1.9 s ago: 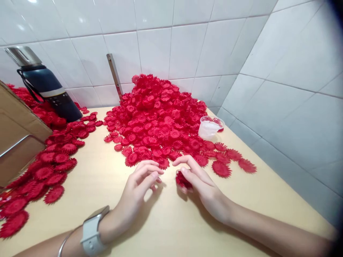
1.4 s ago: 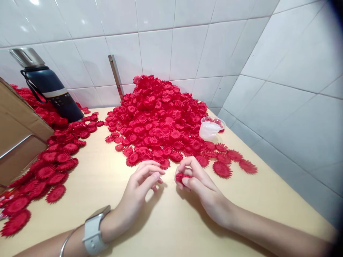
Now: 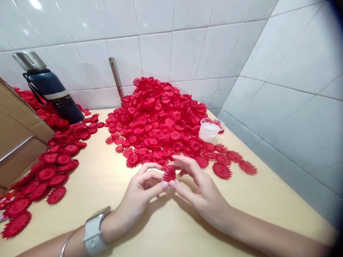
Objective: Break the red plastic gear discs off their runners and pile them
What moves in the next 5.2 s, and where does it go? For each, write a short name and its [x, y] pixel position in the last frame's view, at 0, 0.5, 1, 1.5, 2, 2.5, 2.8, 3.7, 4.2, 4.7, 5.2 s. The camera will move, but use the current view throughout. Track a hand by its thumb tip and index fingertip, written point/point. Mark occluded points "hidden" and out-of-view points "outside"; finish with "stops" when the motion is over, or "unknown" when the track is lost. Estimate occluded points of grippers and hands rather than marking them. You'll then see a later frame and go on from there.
stack of red gear discs: [169, 174] [170, 175] [171, 178] [177, 177] [182, 179] [171, 178] [178, 173] [181, 175] [178, 179] [172, 176] [171, 178]
left hand: [169, 183]/[171, 186] [168, 179]/[172, 185] [168, 180]/[173, 184] [162, 174]/[167, 185] [163, 175]/[166, 188] [170, 183]/[172, 189] [167, 179]/[174, 183] [163, 174]/[170, 182] [169, 183]/[173, 196] [169, 183]/[171, 192] [168, 181]/[172, 184]
right hand: [172, 181]/[171, 161] [173, 180]/[168, 161] [172, 184]/[167, 163] [175, 178]/[168, 162] [180, 165]/[173, 167] [169, 188]/[169, 168] [175, 178]/[165, 161] [179, 169]/[170, 167] [173, 182]/[169, 167] [170, 187]/[169, 168] [170, 184]/[160, 178]

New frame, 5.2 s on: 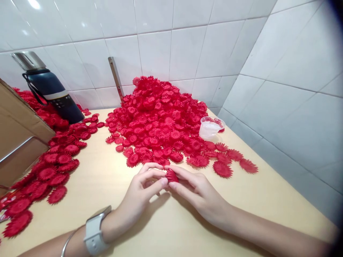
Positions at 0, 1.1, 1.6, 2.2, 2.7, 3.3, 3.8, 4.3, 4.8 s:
stack of red gear discs: [171, 177] [175, 173] [182, 175] [182, 176] [173, 179] [175, 176] [169, 178] [169, 184] [168, 183]
left hand: [168, 180]/[172, 183] [165, 177]/[171, 180] [162, 171]/[168, 179] [169, 180]/[173, 199] [169, 181]/[173, 191] [166, 177]/[173, 178] [170, 184]/[170, 189] [170, 185]/[174, 194] [169, 181]/[174, 190]
right hand: [170, 183]/[160, 177] [173, 176]/[161, 169] [179, 164]/[168, 169] [176, 174]/[169, 162] [170, 188]/[166, 164] [174, 173]/[179, 188] [168, 184]/[180, 187] [172, 178]/[178, 197] [173, 178]/[177, 196]

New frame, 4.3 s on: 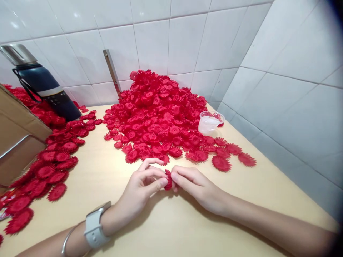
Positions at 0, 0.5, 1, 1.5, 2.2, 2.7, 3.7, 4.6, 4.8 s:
stack of red gear discs: [168, 180] [167, 178] [168, 179] [168, 175] [168, 174] [167, 177] [169, 182] [171, 188] [172, 188]
left hand: [169, 180]/[173, 189] [167, 176]/[173, 185] [168, 178]/[172, 188] [170, 181]/[170, 183] [169, 178]/[171, 186] [172, 183]/[168, 191] [170, 180]/[170, 193] [168, 183]/[168, 194] [167, 182]/[167, 194]
right hand: [170, 173]/[177, 191] [172, 174]/[176, 190] [170, 175]/[177, 189] [169, 176]/[177, 189] [169, 174]/[177, 187] [170, 178]/[178, 192] [171, 182]/[178, 192] [180, 181]/[188, 189] [184, 179]/[191, 186]

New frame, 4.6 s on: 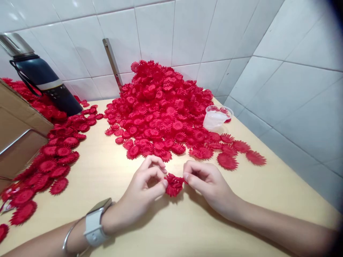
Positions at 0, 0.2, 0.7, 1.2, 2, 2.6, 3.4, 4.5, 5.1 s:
stack of red gear discs: [173, 186] [174, 186] [169, 182] [169, 181] [169, 179] [166, 179] [167, 182] [167, 194] [167, 194]
thin bunch of red gear discs: hidden hidden [185, 180] [185, 182] [178, 182] [179, 185] [189, 186] [177, 177] [174, 170]
left hand: [170, 181]/[169, 192] [169, 179]/[168, 192] [164, 178]/[163, 191] [165, 177]/[165, 190] [168, 175]/[168, 187] [171, 176]/[176, 183] [174, 180]/[184, 191] [169, 177]/[173, 179] [166, 174]/[171, 181]
right hand: [183, 179]/[191, 188] [187, 177]/[195, 185] [191, 172]/[198, 181] [185, 172]/[194, 183] [174, 179]/[186, 190] [175, 184]/[188, 193] [184, 184]/[189, 197] [176, 175]/[167, 158] [179, 178]/[168, 178]

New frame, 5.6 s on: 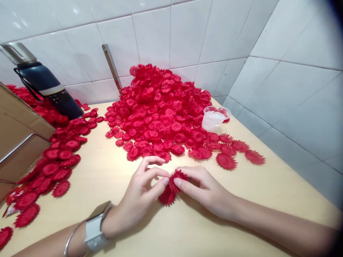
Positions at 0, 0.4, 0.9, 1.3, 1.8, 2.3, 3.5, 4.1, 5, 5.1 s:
thin bunch of red gear discs: [178, 181] [178, 175] [178, 187] [172, 178] [179, 170] [179, 169] [180, 167] [178, 177] [182, 156] [192, 147]
left hand: [166, 177]/[171, 182] [166, 177]/[167, 178] [172, 186]/[176, 188] [159, 171]/[164, 176] [138, 145]/[139, 150] [166, 163]/[167, 166] [141, 137]/[143, 135] [174, 174]/[179, 175] [163, 168]/[164, 169] [164, 188]/[163, 185]
right hand: [174, 178]/[181, 193] [174, 173]/[193, 190] [170, 185]/[174, 204] [170, 178]/[180, 197] [177, 165]/[185, 185] [177, 166]/[185, 184] [179, 163]/[185, 181] [175, 173]/[186, 191] [184, 154]/[185, 171] [192, 144]/[190, 162]

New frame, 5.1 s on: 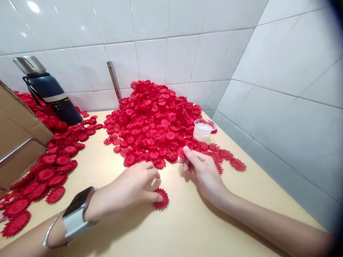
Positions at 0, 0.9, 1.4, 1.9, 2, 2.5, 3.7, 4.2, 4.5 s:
stack of red gear discs: [161, 199] [168, 179] [167, 184] [166, 186] [165, 187] [163, 179] [166, 182] stops
red gear disc: hidden hidden hidden hidden hidden [173, 177] [170, 167] stops
left hand: [159, 191]/[158, 188] [169, 182]/[171, 182] [169, 187]/[172, 190] [168, 186]/[169, 189] [168, 187]/[167, 189] [161, 180]/[159, 183] [168, 184]/[172, 190] stops
right hand: [184, 151]/[183, 167] [170, 184]/[173, 187] [169, 185]/[173, 193] [170, 181]/[173, 194] [170, 185]/[173, 195] [179, 177]/[183, 182] [168, 182]/[170, 189] [167, 183]/[171, 189] [168, 179]/[171, 189]

